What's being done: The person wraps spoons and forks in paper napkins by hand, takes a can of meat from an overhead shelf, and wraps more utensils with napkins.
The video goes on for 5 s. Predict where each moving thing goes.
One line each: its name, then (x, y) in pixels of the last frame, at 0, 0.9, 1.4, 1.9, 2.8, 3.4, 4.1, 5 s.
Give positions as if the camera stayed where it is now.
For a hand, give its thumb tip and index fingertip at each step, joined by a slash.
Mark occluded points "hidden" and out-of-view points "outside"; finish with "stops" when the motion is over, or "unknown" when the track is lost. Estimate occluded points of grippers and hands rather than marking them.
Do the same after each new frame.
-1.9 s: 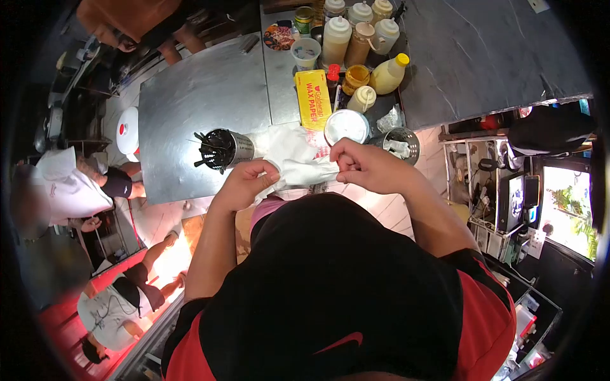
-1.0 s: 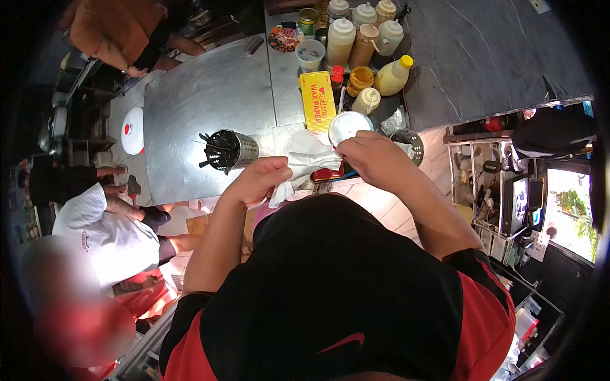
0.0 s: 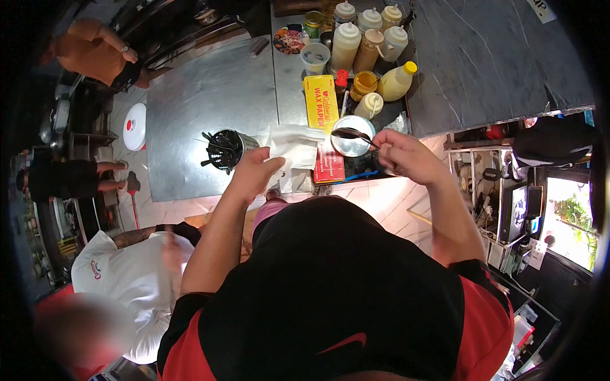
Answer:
metal spoon and fork pair: (360, 138) (326, 124) (312, 108) (258, 116) (249, 119) (388, 151) (427, 119) (363, 143)
white paper napkin: (297, 152) (305, 164) (281, 163) (242, 171) (233, 169) (343, 180) (396, 151) (348, 170)
white paper napkin: hidden hidden (245, 123) (228, 120) (208, 115) (277, 141) (317, 124) (333, 108)
left hand: (282, 162)/(285, 159) (290, 187)/(280, 183) (259, 154)/(266, 147) (234, 145)/(240, 141) (206, 137)/(213, 133) (266, 167)/(279, 163) (303, 140)/(303, 129) (323, 138)/(333, 127)
right hand: (381, 151)/(373, 150) (320, 150)/(329, 138) (297, 127)/(305, 138) (243, 148)/(251, 137) (233, 147)/(243, 140) (357, 166)/(362, 149) (408, 132)/(402, 123) (357, 153)/(360, 147)

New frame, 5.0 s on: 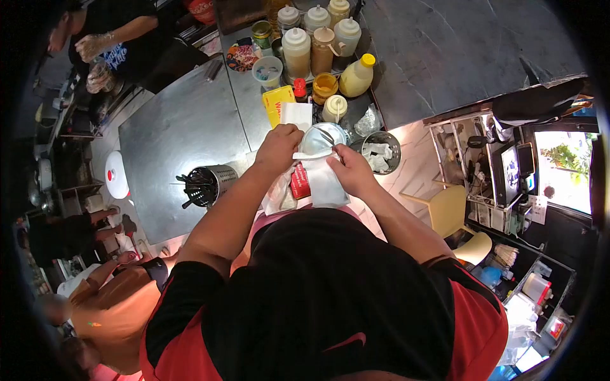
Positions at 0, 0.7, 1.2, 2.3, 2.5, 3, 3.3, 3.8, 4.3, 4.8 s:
metal spoon and fork pair: (334, 148) (342, 140) (339, 143) (321, 131) (316, 134) (325, 145) (320, 158) (320, 163) (314, 176) (308, 175)
white paper napkin: (324, 179) (322, 168) (324, 168) (316, 172) (316, 176) (301, 173) (304, 181) (303, 184) (294, 194) (291, 195)
left hand: (293, 151)/(301, 138) (297, 156)/(300, 137) (303, 161)/(305, 140) (302, 153)/(300, 148) (302, 156)/(297, 151) (282, 156)/(280, 140) (303, 164)/(304, 160) (305, 174)/(305, 161) (295, 186)/(299, 173) (293, 186)/(300, 170)
right hand: (330, 160)/(332, 153) (333, 154)/(333, 151) (334, 157)/(335, 150) (314, 153)/(313, 152) (313, 159)/(316, 155) (326, 149)/(325, 161) (326, 161)/(325, 175) (325, 172)/(328, 175) (326, 185)/(327, 173) (318, 187)/(316, 173)

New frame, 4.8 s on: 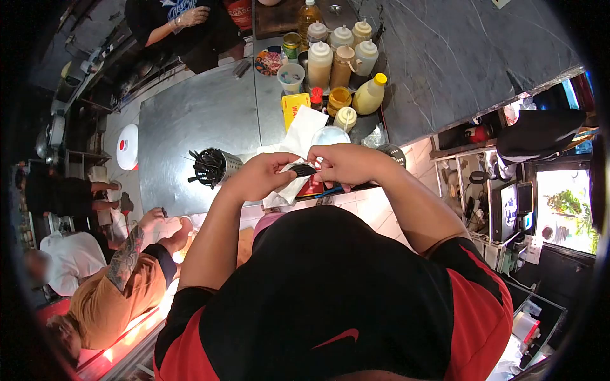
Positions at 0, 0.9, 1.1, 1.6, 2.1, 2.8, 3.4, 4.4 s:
metal spoon and fork pair: (310, 170) (306, 157) (307, 158) (303, 153) (307, 160) hidden hidden (299, 129)
white paper napkin: (291, 185) (306, 178) (307, 179) (301, 171) (304, 178) (306, 165) (298, 177) (295, 158)
left hand: (294, 177)/(304, 165) (287, 165)/(295, 153) (290, 166)/(297, 162) (292, 149)/(291, 153) (299, 166)/(298, 163) (291, 165)/(302, 151) (293, 174)/(297, 163) (277, 159)/(275, 151)
right hand: (317, 181)/(318, 170) (310, 167)/(324, 168) (314, 168)/(327, 167) (314, 165)/(327, 165) (312, 168)/(327, 165) (303, 156)/(313, 167) (303, 172)/(318, 169) (337, 101)/(337, 97)

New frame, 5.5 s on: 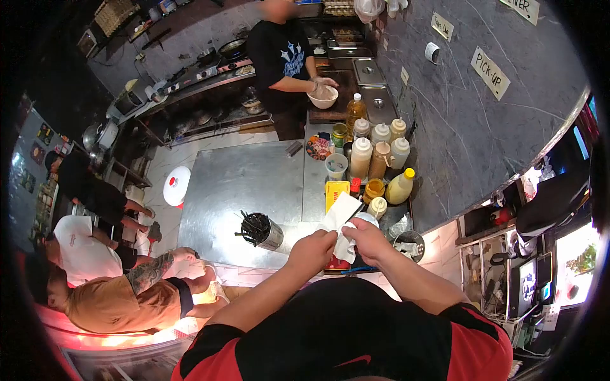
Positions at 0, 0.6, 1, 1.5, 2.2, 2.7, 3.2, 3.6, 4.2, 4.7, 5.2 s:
metal spoon and fork pair: (349, 219) (356, 214) (348, 224) (336, 239) (433, 328) (464, 364) (473, 369) (480, 380) (480, 370) outside outside
white paper napkin: (343, 244) (349, 238) (330, 248) (328, 264) (422, 330) (451, 367) (470, 366) (478, 375) (475, 366) outside outside
left hand: (333, 245)/(332, 239) (346, 245)/(336, 232) (327, 249)/(334, 246) (321, 263)/(329, 268) (415, 333)/(423, 326) (442, 369)/(445, 363) (463, 367)/(464, 367) (468, 369)/(481, 374) (460, 363)/(455, 364) outside outside
right hand: (341, 227)/(337, 224) (346, 231)/(353, 226) (332, 237)/(341, 231) (331, 264)/(340, 252) (418, 333)/(420, 328) (451, 372)/(454, 367) (469, 368)/(465, 371) (479, 372)/(473, 373) (477, 376)/(478, 375) outside unknown

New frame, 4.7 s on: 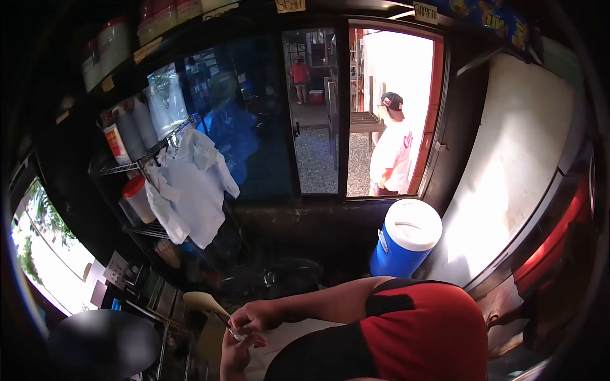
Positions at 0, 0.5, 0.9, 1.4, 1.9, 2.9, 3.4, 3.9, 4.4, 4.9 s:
metal spoon and fork pair: (227, 325) (219, 294) (214, 296) (208, 300) (200, 304) outside hidden hidden hidden hidden
white paper napkin: (235, 334) (223, 301) (212, 323) (224, 324) (209, 317) outside outside outside hidden hidden
black meat can with gold pull-tab top: hidden hidden hidden outside (308, 31) outside outside outside outside outside
left hand: (250, 334)/(251, 325) (229, 300)/(230, 297) (222, 321)/(214, 313) (232, 322)/(223, 315) (213, 310)/(222, 317) outside outside outside outside outside
right hand: (240, 335)/(241, 332) (243, 274)/(239, 274) outside outside (219, 36)/(217, 28) outside unknown

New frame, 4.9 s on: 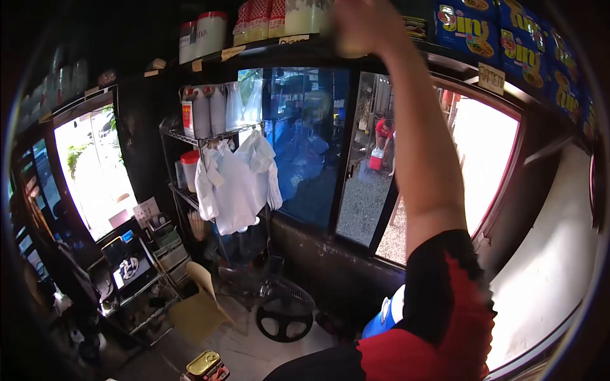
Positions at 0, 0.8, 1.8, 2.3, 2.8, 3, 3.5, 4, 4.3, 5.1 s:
metal spoon and fork pair: hidden hidden hidden (139, 245) (321, 4) (339, 4) (329, 13) (240, 309) (230, 369) hidden
white paper napkin: hidden hidden hidden (140, 253) (316, 6) (333, 8) (324, 13) (247, 324) (234, 380) hidden
black meat can with gold pull-tab top: (207, 367) (189, 324) (195, 331) (168, 247) (344, 19) (355, 30) hidden hidden hidden hidden
black meat can with yellow lid: hidden hidden (345, 18) outside (439, 155) (437, 184) (377, 212) (277, 319) (257, 369) hidden
left hand: (217, 379)/(208, 370) (195, 327)/(189, 320) (191, 342)/(186, 338) (166, 255)/(160, 240) (329, 11)/(317, 8) (339, 19)/(331, 16) (343, 36)/(335, 34) (273, 329)/(259, 324) (263, 380)/(256, 370) unknown
right hand: (337, 9)/(340, 12) (362, 20)/(362, 10) (354, 16)/(347, 7) outside (448, 171)/(459, 146) (446, 198)/(452, 176) (386, 218)/(382, 196) (283, 316)/(267, 303) (257, 354)/(245, 356) unknown

